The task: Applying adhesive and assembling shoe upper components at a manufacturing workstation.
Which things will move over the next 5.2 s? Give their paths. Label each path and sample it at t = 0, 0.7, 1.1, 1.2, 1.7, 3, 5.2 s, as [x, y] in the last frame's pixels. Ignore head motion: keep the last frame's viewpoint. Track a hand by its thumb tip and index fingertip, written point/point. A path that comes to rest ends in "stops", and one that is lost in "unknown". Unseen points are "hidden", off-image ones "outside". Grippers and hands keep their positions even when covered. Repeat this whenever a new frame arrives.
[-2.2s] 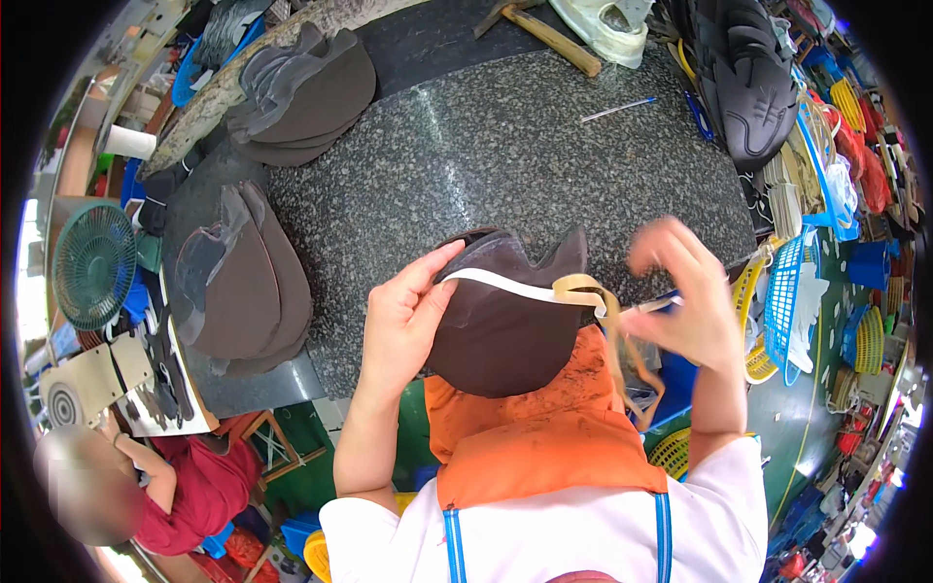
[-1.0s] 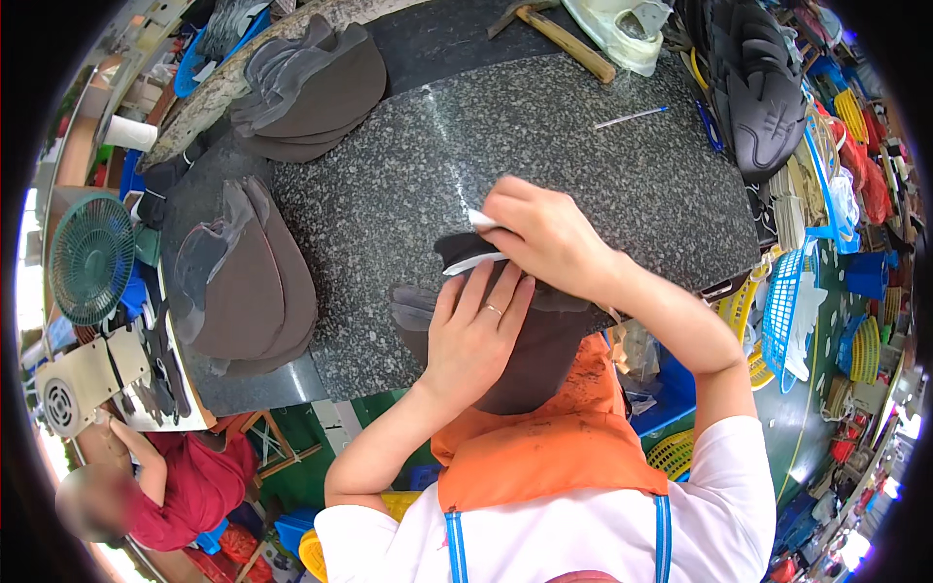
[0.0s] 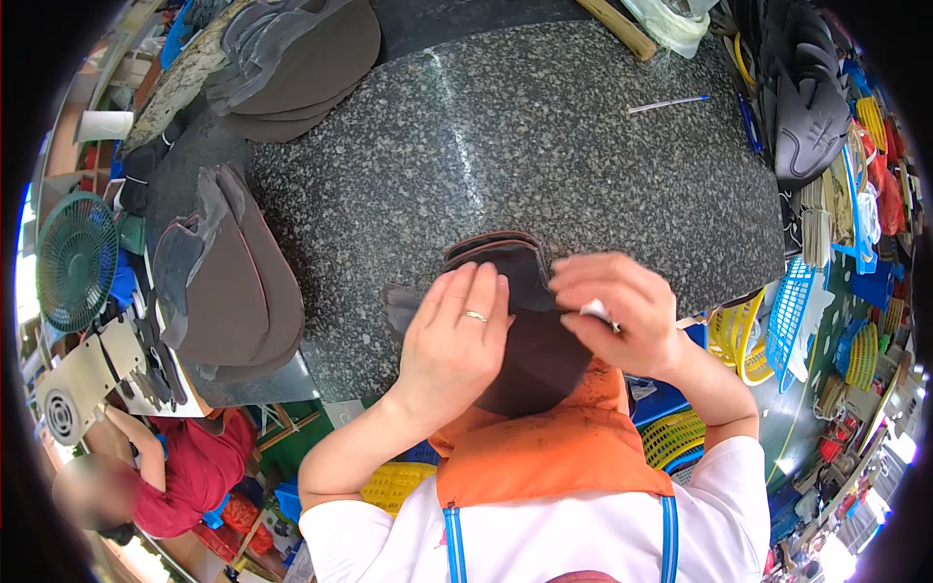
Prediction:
dark brown shoe upper piece: [525, 343] [492, 334] [489, 330] [489, 333] [525, 337] [521, 335] hidden
stack of brown shoe upper pieces: [299, 70] [299, 70] [299, 70] [299, 70] [299, 70] [322, 65] [365, 163]
white adhesive tape strip with tan backing: [595, 310] [498, 327] [513, 311] [509, 313] [560, 292] [618, 281] [509, 292]
left hand: [493, 321]/[497, 281] [459, 253]/[463, 236] [455, 244]/[457, 232] [457, 244]/[461, 232] [486, 301]/[502, 281] [306, 43]/[250, 48] [505, 309]/[533, 240]
right hand: [558, 326]/[562, 307] [526, 331]/[523, 310] [529, 322]/[530, 302] [526, 320]/[529, 299] [551, 308]/[555, 285] [595, 323]/[594, 284] [537, 299]/[539, 292]

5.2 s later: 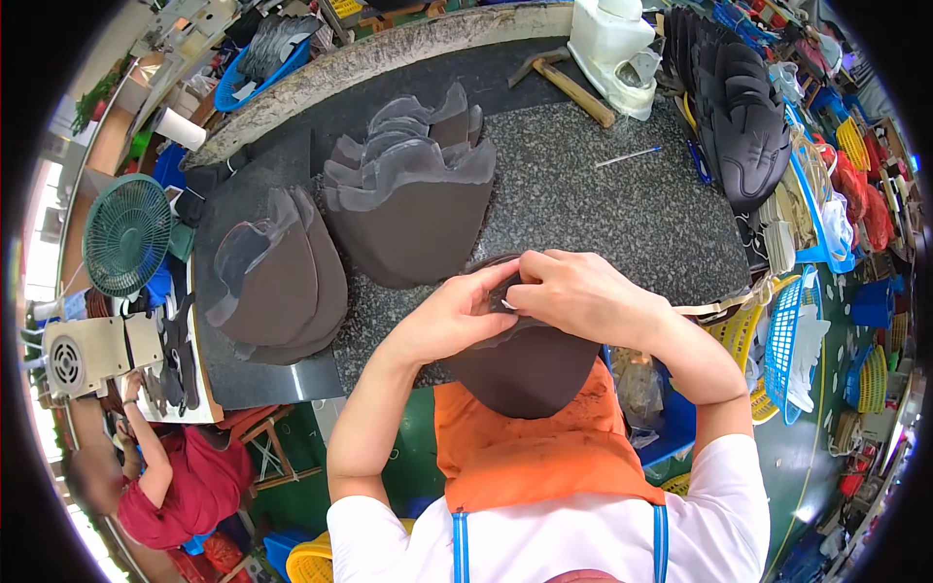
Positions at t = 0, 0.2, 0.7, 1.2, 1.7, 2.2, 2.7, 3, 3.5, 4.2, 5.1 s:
dark brown shoe upper piece: [528, 357] [531, 367] [534, 346] [531, 348] [545, 358] [535, 361] [514, 340] [514, 340] hidden hidden hidden
dark brown shoe upper piece: [413, 222] [413, 222] [413, 222] [413, 222] [413, 222] [413, 222] [413, 222] [428, 223] [494, 335] [535, 343] [545, 351]
white adhesive tape strip with tan backing: [510, 303] [524, 266] [550, 290] [545, 283] [523, 287] [527, 326] [597, 255] [643, 263] [645, 365] [561, 340] [559, 279]
left hand: [507, 318]/[528, 265] [509, 309]/[520, 259] [494, 304]/[504, 264] [492, 308]/[505, 275] [501, 336]/[534, 322] [514, 338]/[513, 323] [418, 213]/[403, 178] [402, 175]/[373, 152] [448, 277]/[451, 236] [503, 298]/[511, 264] [505, 315]/[518, 288]
right hand: [531, 306]/[533, 300] [523, 314]/[530, 303] [563, 288]/[567, 281] [553, 291]/[570, 285] [528, 308]/[525, 283] [530, 329]/[527, 309] [562, 280]/[566, 252] [630, 278]/[640, 214] [604, 353]/[620, 250] [621, 400]/[585, 380] [552, 279]/[578, 285]

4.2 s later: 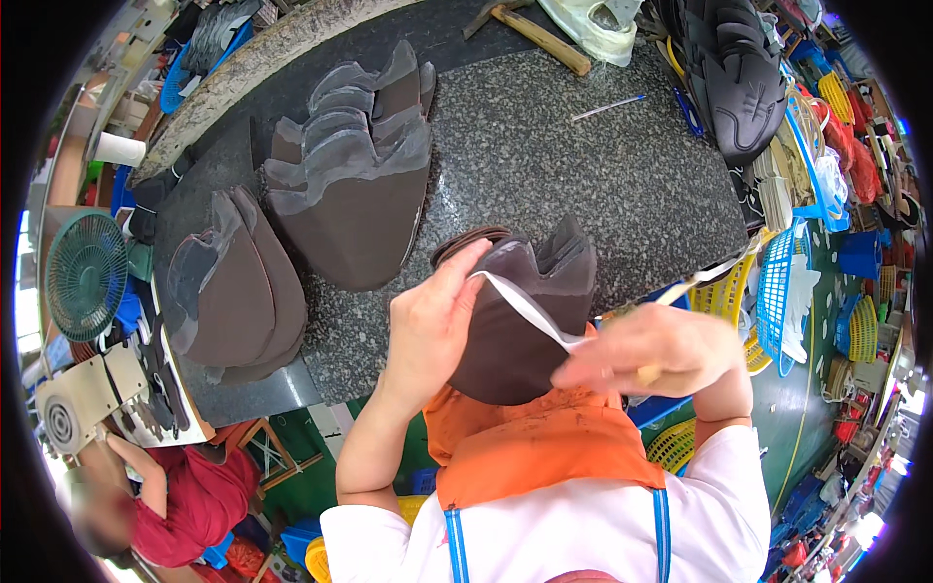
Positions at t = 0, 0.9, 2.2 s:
white adhesive tape strip with tan backing: [547, 324] [538, 252] [506, 304]
left hand: [477, 277]/[482, 239] [480, 299]/[492, 268] [477, 325]/[465, 267]
right hand: [617, 386]/[576, 369] [531, 252]/[560, 255] [524, 317]/[517, 291]

